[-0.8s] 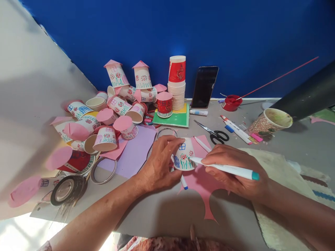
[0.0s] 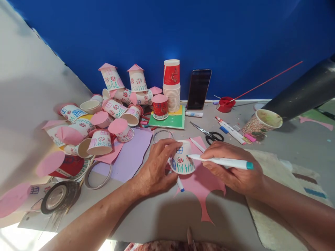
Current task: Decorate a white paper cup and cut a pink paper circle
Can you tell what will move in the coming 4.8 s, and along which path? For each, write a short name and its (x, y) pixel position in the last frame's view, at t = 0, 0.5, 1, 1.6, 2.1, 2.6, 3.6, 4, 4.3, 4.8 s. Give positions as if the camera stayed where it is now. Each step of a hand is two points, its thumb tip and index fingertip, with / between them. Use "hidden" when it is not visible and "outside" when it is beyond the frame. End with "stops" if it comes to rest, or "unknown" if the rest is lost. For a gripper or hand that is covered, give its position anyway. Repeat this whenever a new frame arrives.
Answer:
white marker with teal end: (221, 162) (226, 158) (227, 159) (227, 159) (224, 162) (221, 163) (224, 158) stops

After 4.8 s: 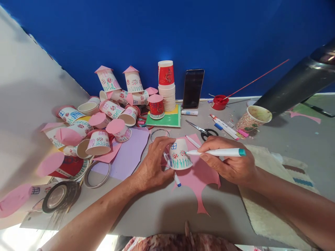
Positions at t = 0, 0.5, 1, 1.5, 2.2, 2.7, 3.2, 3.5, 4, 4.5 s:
white marker with teal end: (215, 152) (220, 145) (221, 146) (220, 144) (222, 142) (219, 144) (222, 142) (222, 142) (223, 143) (220, 146)
left hand: (175, 165)/(177, 142) (173, 161)/(171, 137) (173, 164)/(173, 139) stops
right hand: (201, 152)/(198, 156) (206, 147)/(204, 149) (205, 147)/(202, 149) (207, 144)/(204, 148) (208, 143)/(205, 146) (207, 145)/(204, 147) (209, 143)/(207, 146) (209, 142)/(207, 146) (210, 145)/(207, 148) (208, 147)/(205, 150)

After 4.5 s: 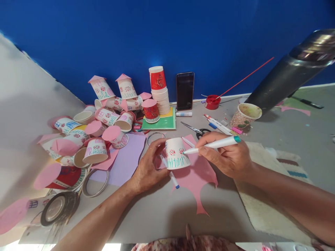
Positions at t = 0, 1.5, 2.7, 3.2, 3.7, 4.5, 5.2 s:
white paper cup with drawn flowers and grass: (177, 153) (176, 153) (178, 154) (174, 151) (174, 152) (170, 142) (169, 149)
white marker with teal end: (211, 146) (215, 143) (215, 144) (218, 136) (198, 138) (204, 127) (207, 134)
left hand: (173, 166)/(168, 142) (173, 167)/(168, 141) (175, 168)/(169, 141) (174, 167)/(166, 139) (176, 174)/(167, 139) (169, 154)/(166, 130) (166, 161)/(164, 138)
right hand: (200, 147)/(198, 151) (201, 144)/(199, 148) (201, 145)/(199, 149) (204, 139)/(197, 137) (188, 172)/(184, 129) (190, 136)/(188, 116) (204, 127)/(197, 133)

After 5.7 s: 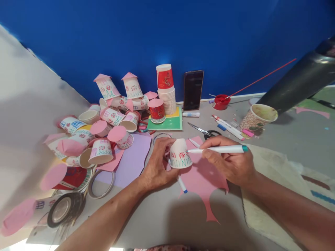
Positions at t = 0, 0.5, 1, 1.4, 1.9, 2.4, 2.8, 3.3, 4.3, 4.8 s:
white marker with teal end: (217, 150) (215, 164) (212, 162) (216, 158) (214, 157) (215, 156) (213, 157) (215, 155) (213, 160) (211, 163)
left hand: (181, 166)/(178, 143) (188, 169)/(181, 143) (189, 171)/(182, 144) (188, 169)/(182, 144) (188, 169)/(180, 144) (187, 167)/(179, 143) (186, 166)/(179, 144) (186, 166)/(179, 144) (188, 168)/(181, 144) (188, 168)/(182, 144)
right hand: (203, 151)/(202, 153) (198, 162)/(197, 163) (198, 160)/(196, 162) (200, 156)/(198, 159) (200, 155)/(199, 158) (200, 154)/(199, 156) (200, 156)/(199, 160) (200, 153)/(199, 157) (197, 157)/(198, 161) (197, 160)/(196, 163)

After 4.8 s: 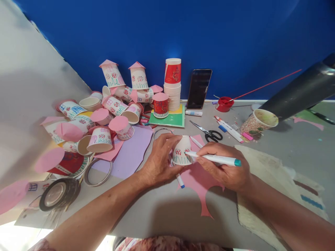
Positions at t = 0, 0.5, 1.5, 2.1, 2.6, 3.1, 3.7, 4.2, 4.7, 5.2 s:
white marker with teal end: (213, 158) (216, 159) (219, 152) (217, 149) (215, 155) (214, 158) (223, 147) (219, 145) (214, 152) (214, 153)
left hand: (187, 163)/(185, 139) (188, 164)/(184, 139) (181, 159)/(180, 136) (175, 158)/(181, 136) (179, 160)/(184, 138) (181, 160)/(185, 138) (181, 161)/(183, 136) (175, 157)/(179, 132) (174, 158)/(181, 136) (173, 159)/(181, 136)
right hand: (199, 155)/(198, 158) (201, 155)/(199, 160) (206, 149)/(205, 153) (205, 147)/(204, 151) (201, 152)/(199, 154) (199, 154)/(198, 157) (207, 144)/(205, 146) (207, 144)/(205, 146) (202, 151)/(200, 153) (200, 151)/(199, 155)

